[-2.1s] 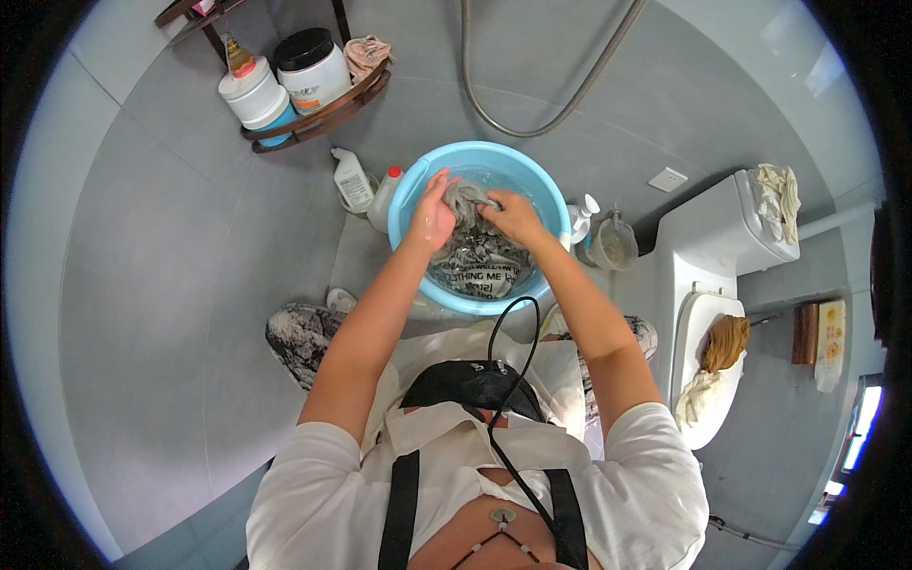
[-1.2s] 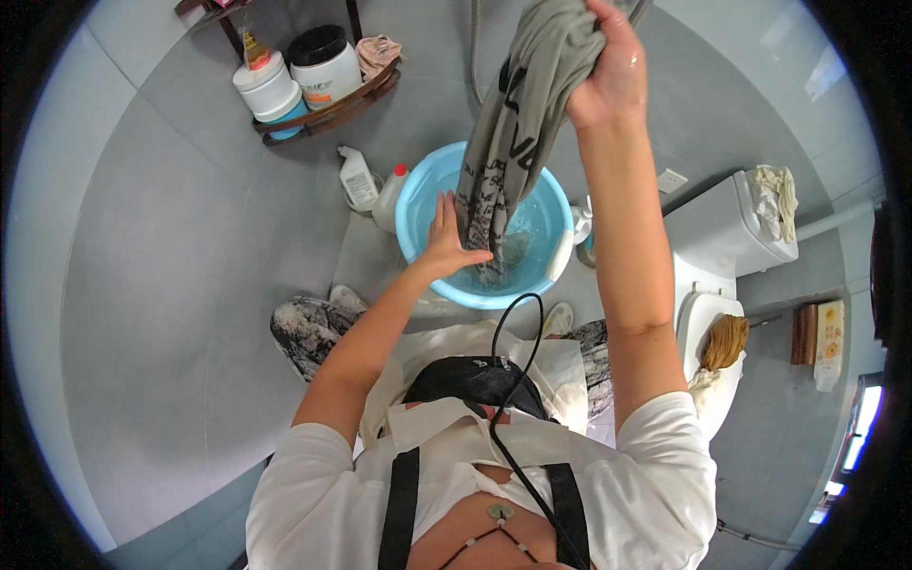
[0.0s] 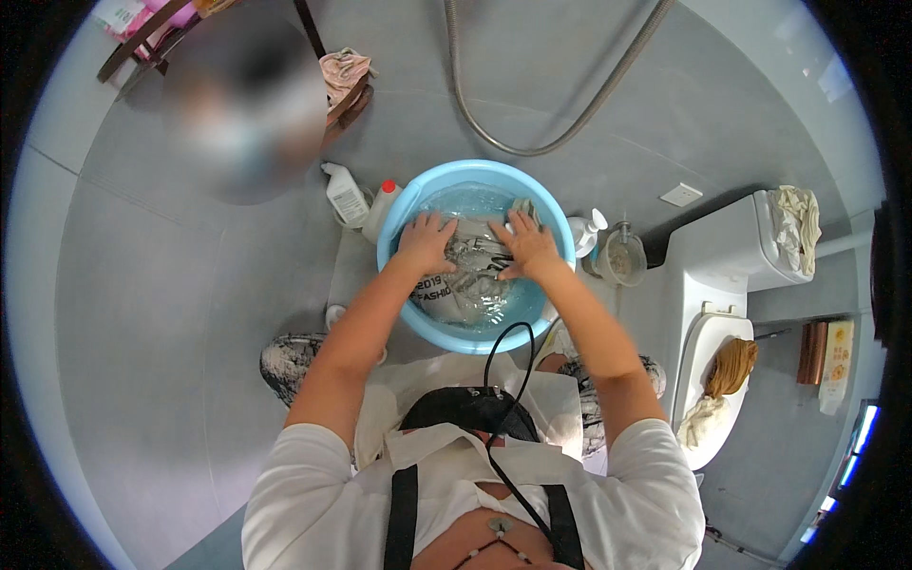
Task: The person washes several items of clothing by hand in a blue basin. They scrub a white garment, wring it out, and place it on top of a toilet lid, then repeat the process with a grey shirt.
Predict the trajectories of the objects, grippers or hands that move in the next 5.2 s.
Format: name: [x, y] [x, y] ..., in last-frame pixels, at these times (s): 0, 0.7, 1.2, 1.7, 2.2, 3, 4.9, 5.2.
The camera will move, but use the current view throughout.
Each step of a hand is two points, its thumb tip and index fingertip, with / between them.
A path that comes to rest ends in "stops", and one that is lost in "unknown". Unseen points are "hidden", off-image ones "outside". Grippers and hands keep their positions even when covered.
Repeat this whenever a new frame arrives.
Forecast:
left hand: [450, 267]/[454, 218] [433, 230]/[435, 217] [450, 203]/[481, 204] [461, 206]/[483, 213] [460, 243]/[455, 206] [442, 214]/[454, 210] [442, 213]/[455, 208] [456, 214]/[477, 216]
right hand: [506, 268]/[498, 220] [491, 242]/[495, 232] [457, 286]/[468, 265] [465, 241]/[474, 231] [503, 238]/[512, 209] [491, 220]/[497, 223] [490, 244]/[498, 215] [469, 261]/[476, 216]

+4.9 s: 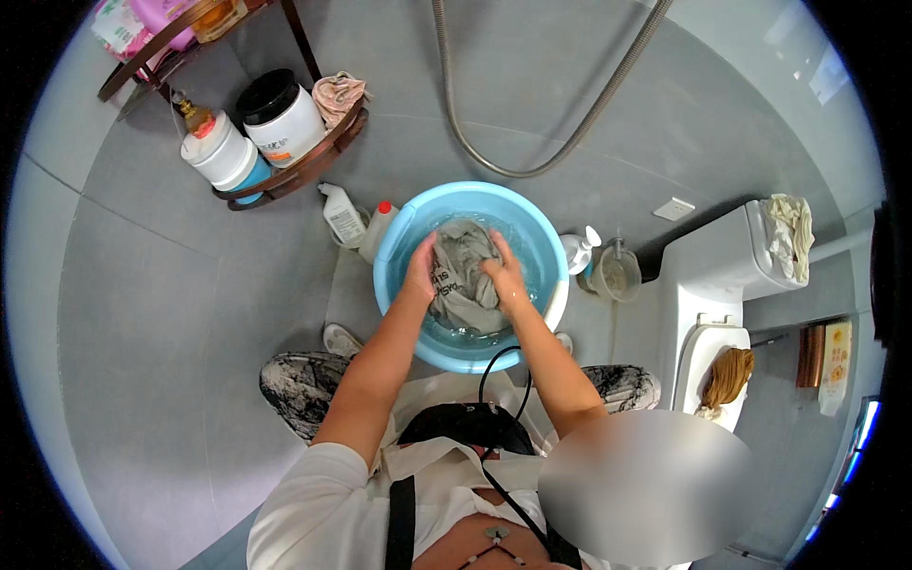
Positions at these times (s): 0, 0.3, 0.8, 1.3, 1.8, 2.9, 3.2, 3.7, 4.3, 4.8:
grey printed shirt: [466, 275] [467, 280] [490, 260] [500, 218] [478, 269] [478, 293] [483, 294] [489, 272] [477, 279] [476, 291]
left hand: [437, 233]/[450, 229] [452, 234]/[472, 236] [467, 223]/[470, 213] [466, 254]/[451, 231] [465, 245]/[470, 227] [457, 284]/[460, 249] [446, 282]/[448, 244] [460, 245]/[456, 227] [437, 234]/[442, 227] [446, 243]/[446, 234]
right hand: [484, 264]/[493, 235] [463, 282]/[471, 237] [529, 227]/[528, 207] [568, 188]/[545, 164] [503, 294]/[514, 255] [494, 275]/[505, 249] [503, 268]/[506, 244] [546, 238]/[509, 214] [510, 263]/[516, 229] [493, 258]/[505, 240]

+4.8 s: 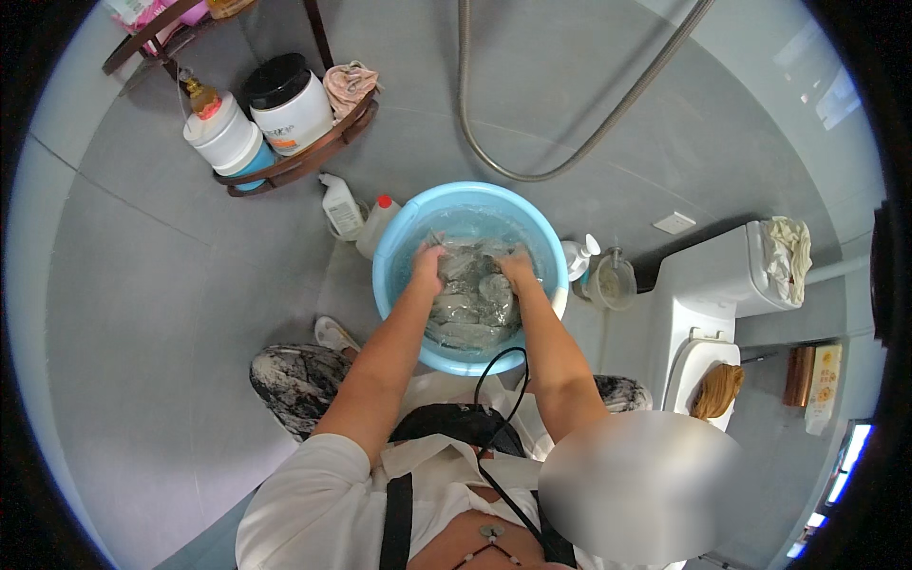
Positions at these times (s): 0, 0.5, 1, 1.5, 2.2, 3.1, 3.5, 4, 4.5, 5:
grey printed shirt: [470, 292] [464, 289] [475, 291] [464, 285] [475, 270] [472, 281] stops
left hand: [442, 242]/[442, 233] [450, 221]/[469, 227] [461, 237]/[472, 242] [449, 286]/[456, 245] [439, 223]/[456, 226] [460, 226]/[468, 233] [461, 255]/[429, 226] [439, 239]/[445, 238] [448, 221]/[467, 222] [468, 233]/[474, 235]
right hand: [489, 260]/[501, 242] [450, 288]/[462, 257] [498, 251]/[505, 247] [482, 285]/[477, 251] [500, 224]/[482, 220] [505, 237]/[517, 241] [480, 275]/[501, 232] [488, 262]/[490, 241] [481, 269]/[475, 243] [492, 238]/[503, 232]

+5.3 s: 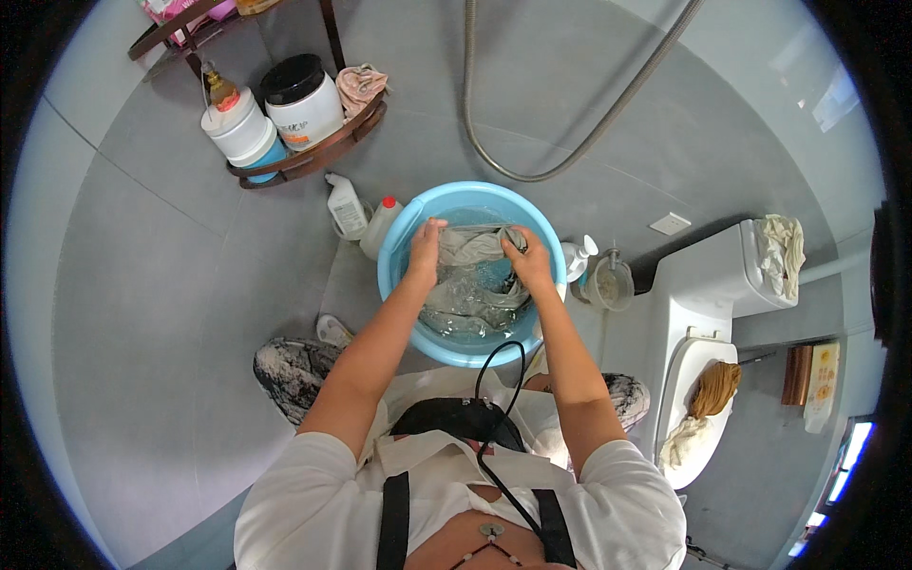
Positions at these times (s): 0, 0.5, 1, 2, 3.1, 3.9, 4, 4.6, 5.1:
grey printed shirt: [473, 276] [472, 290] [476, 276] [477, 258] [496, 254] [475, 300] [473, 294] [471, 283] [476, 283]
left hand: [438, 220]/[443, 223] [461, 262]/[449, 239] [427, 223]/[447, 224] [473, 190]/[495, 194] [456, 252]/[458, 234] [457, 284]/[460, 251] [455, 276]/[455, 251] [437, 219]/[463, 223] [472, 226]/[488, 232]
right hand: [505, 243]/[515, 227] [490, 269]/[504, 242] [507, 250]/[505, 236] [512, 260]/[523, 243] [533, 231]/[529, 194] [492, 281]/[499, 250] [493, 278]/[497, 252] [473, 274]/[486, 236] [467, 258]/[481, 242]

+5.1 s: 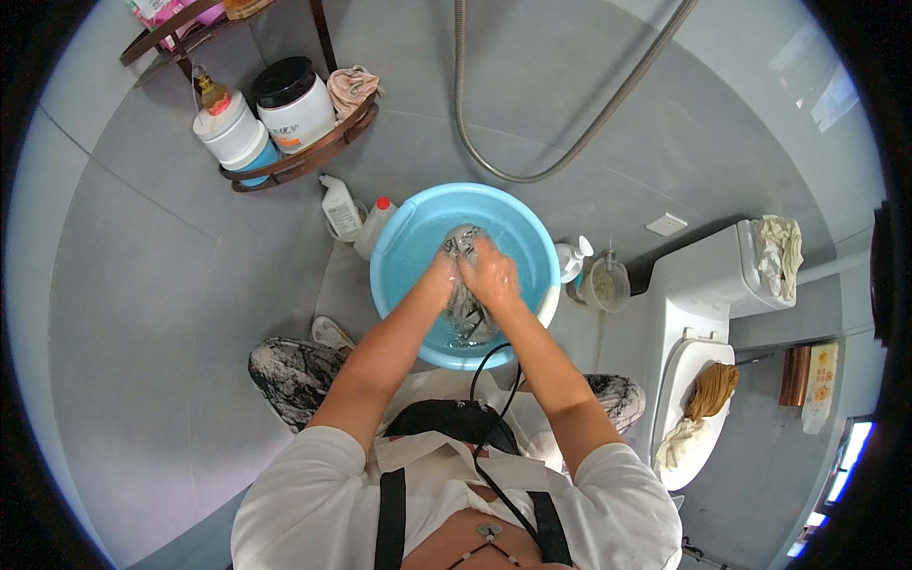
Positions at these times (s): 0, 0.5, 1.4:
left hand: [465, 226]/[481, 233] [455, 266]/[449, 238] [451, 287]/[439, 240]
right hand: [460, 258]/[474, 243] [519, 267]/[514, 233] [484, 271]/[473, 253]

